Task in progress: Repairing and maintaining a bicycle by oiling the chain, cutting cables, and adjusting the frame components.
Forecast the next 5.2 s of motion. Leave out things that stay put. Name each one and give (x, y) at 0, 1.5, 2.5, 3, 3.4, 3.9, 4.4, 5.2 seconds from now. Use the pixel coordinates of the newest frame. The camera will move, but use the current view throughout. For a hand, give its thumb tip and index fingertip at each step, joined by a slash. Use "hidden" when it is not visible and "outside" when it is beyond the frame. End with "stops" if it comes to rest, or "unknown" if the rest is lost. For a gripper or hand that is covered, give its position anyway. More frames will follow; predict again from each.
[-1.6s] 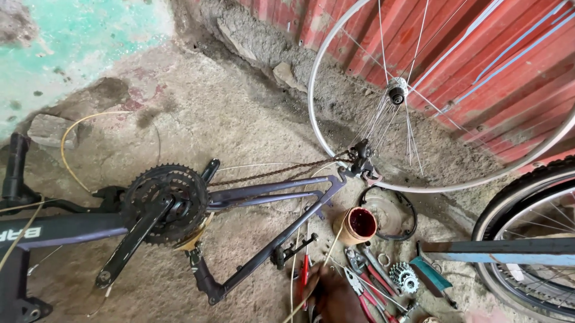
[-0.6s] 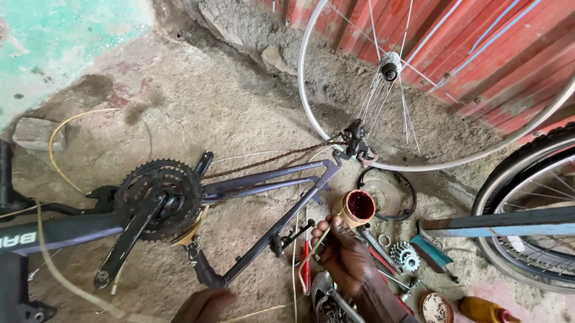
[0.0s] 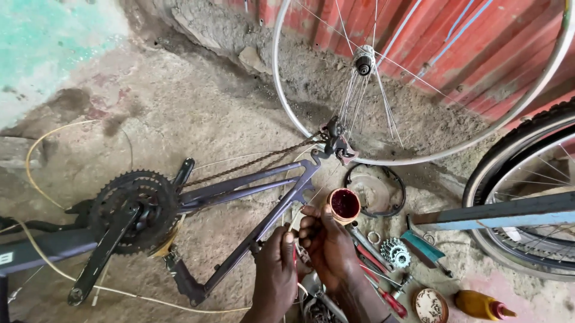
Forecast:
cream cable housing with inner wire: (293, 226) (295, 234) (289, 242) (291, 235) (293, 236) (293, 239) (296, 238) (298, 240)
red-handled cutting pliers: (353, 276) (353, 276) (353, 276) (357, 282) (372, 268) (314, 267) stops
left hand: (290, 237)/(298, 236) (288, 239)/(297, 260) (285, 252)/(298, 249) (292, 242)/(296, 244) (296, 243)/(302, 231) (296, 243)/(299, 231) (298, 246)/(298, 233) (303, 245)/(300, 243)
right hand: (328, 207)/(304, 210) (308, 227)/(303, 226) (352, 289)/(361, 282) (357, 291)/(366, 279) (373, 292)/(362, 277) (319, 301)/(306, 274) (312, 291)/(302, 282) (311, 292)/(299, 291)

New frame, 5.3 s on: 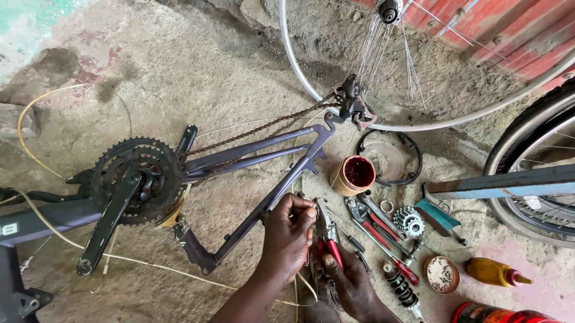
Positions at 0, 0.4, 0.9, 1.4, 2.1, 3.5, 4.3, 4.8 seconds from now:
cream cable housing with inner wire: (310, 208) (306, 216) (310, 216) (312, 217) (310, 211) (271, 242) (281, 246) (304, 258)
red-handled cutting pliers: (328, 236) (327, 237) (328, 237) (334, 236) (358, 247) (375, 255) stops
left hand: (316, 214)/(312, 211) (309, 209)/(306, 208) (315, 210)/(311, 210) (320, 218)/(317, 218) (318, 216)/(313, 212) (244, 292)/(261, 290) (249, 267)/(262, 280) (295, 256)/(296, 251)
right hand: (325, 259)/(314, 258) (326, 262)/(310, 254) (321, 259)/(309, 252) (336, 261)/(327, 270) (356, 262)/(358, 255) (313, 213)/(295, 214) (313, 219)/(299, 231) (319, 233)/(306, 245)

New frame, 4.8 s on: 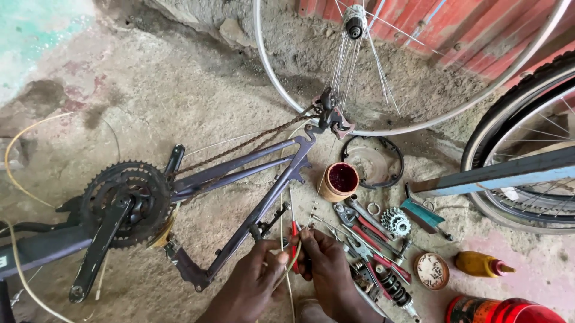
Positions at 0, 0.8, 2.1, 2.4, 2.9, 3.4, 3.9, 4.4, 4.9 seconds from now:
tan jar of red grease: (339, 181) (339, 181) (339, 181) (339, 181) (339, 181) (347, 177) (416, 195) (409, 186) (413, 187)
cream cable housing with inner wire: (292, 258) (301, 222) (293, 234) (291, 239) stops
yellow oil bottle with red cap: (480, 264) (480, 264) (314, 253) (309, 255) (306, 255) (309, 259) (306, 258) (306, 260) (307, 263)
left hand: (282, 258)/(284, 253) (303, 222)/(316, 225) (302, 243)/(302, 233) (320, 273)/(309, 232) (311, 275)/(306, 231) (315, 281)/(308, 234) stops
right hand: (304, 233)/(293, 246) (449, 251)/(475, 281) (302, 282)/(307, 243) (306, 289)/(298, 245) (349, 213)/(357, 188) (325, 188)/(367, 168) (396, 202)/(441, 196) (394, 194)/(433, 184) (393, 204)/(447, 198)

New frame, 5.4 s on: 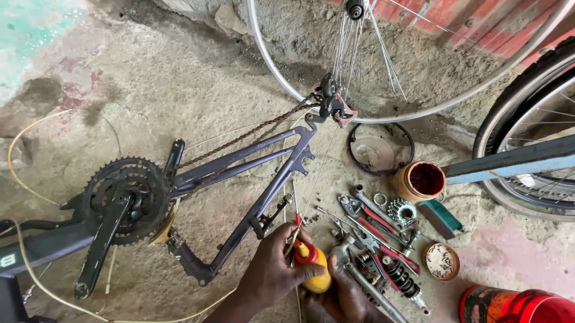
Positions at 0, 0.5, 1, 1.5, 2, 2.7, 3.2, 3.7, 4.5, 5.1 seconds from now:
cream cable housing with inner wire: (293, 240) (288, 239) (287, 239) (302, 244) (349, 264) (350, 248) (353, 246) (356, 248) (359, 243) (358, 243)
yellow oil bottle with red cap: (312, 266) (320, 259) (318, 256) (337, 255) (363, 218) (378, 208) (400, 158) (396, 116) stops
left hand: (327, 270)/(307, 245) (301, 246)/(296, 241) (304, 244)/(290, 249) (325, 247)/(313, 231) (326, 207)/(327, 209) (340, 128)/(346, 129) (338, 132)/(347, 124) (336, 124)/(344, 120) stops
right hand: (334, 257)/(303, 263) (346, 239)/(316, 250) (305, 286)/(323, 240) (321, 281)/(349, 243) (365, 227)/(354, 207) (376, 217)/(382, 203) (410, 167)/(408, 154) (401, 108)/(417, 108) (392, 108)/(418, 105) (384, 115)/(413, 110)

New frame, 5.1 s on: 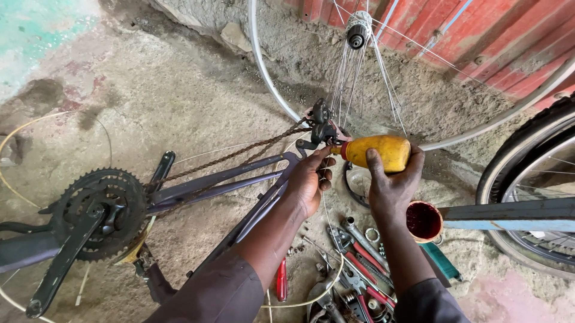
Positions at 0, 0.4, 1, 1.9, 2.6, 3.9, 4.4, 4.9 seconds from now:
cream cable housing with inner wire: (333, 282) (333, 283) (329, 280) (323, 280) (324, 284) (318, 298) (303, 310) (295, 293)
yellow oil bottle with red cap: (376, 153) (376, 151) (373, 167) (375, 194) (378, 220) (369, 254) (358, 266) (350, 282)
left hand: (318, 151)/(330, 147) (318, 152)/(330, 147) (314, 164)/(326, 157) (313, 188)/(324, 179) (309, 220)/(324, 208) (300, 250)/(315, 232) (291, 258)/(307, 242) (285, 270)/(304, 257)
right hand: (366, 150)/(397, 147) (364, 148)/(399, 142) (360, 167)/(396, 158) (365, 195)/(400, 183) (372, 223)/(404, 206) (362, 263)/(396, 235) (352, 278)/(385, 246) (342, 296)/(374, 258)

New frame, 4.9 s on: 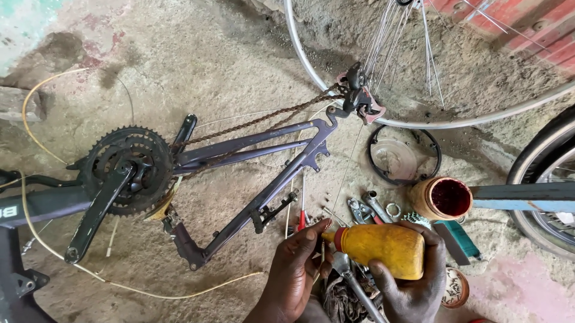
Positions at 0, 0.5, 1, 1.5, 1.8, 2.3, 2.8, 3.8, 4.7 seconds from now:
cream cable housing with inner wire: (322, 256) (318, 253) (318, 250) (318, 247) (308, 247) (307, 238) (303, 237) (314, 247) (316, 246)
yellow oil bottle with red cap: (380, 249) (383, 247) (382, 243) (393, 228) (427, 191) (383, 205) (371, 232) (380, 238) (395, 178)
left hand: (313, 233)/(331, 223) (317, 248)/(324, 226) (318, 250)/(323, 228) (319, 249)/(327, 219) (311, 246)/(318, 214) (310, 247)/(316, 220) (305, 248)/(309, 222) (318, 259)/(326, 231) (318, 257)/(323, 231)
right hand: (371, 261)/(407, 228) (378, 257)/(410, 228) (377, 256)/(411, 218) (389, 238)/(427, 209) (457, 201)/(429, 180) (411, 209)/(380, 191) (368, 248)/(390, 214) (369, 255)/(405, 215) (380, 186)/(425, 162)

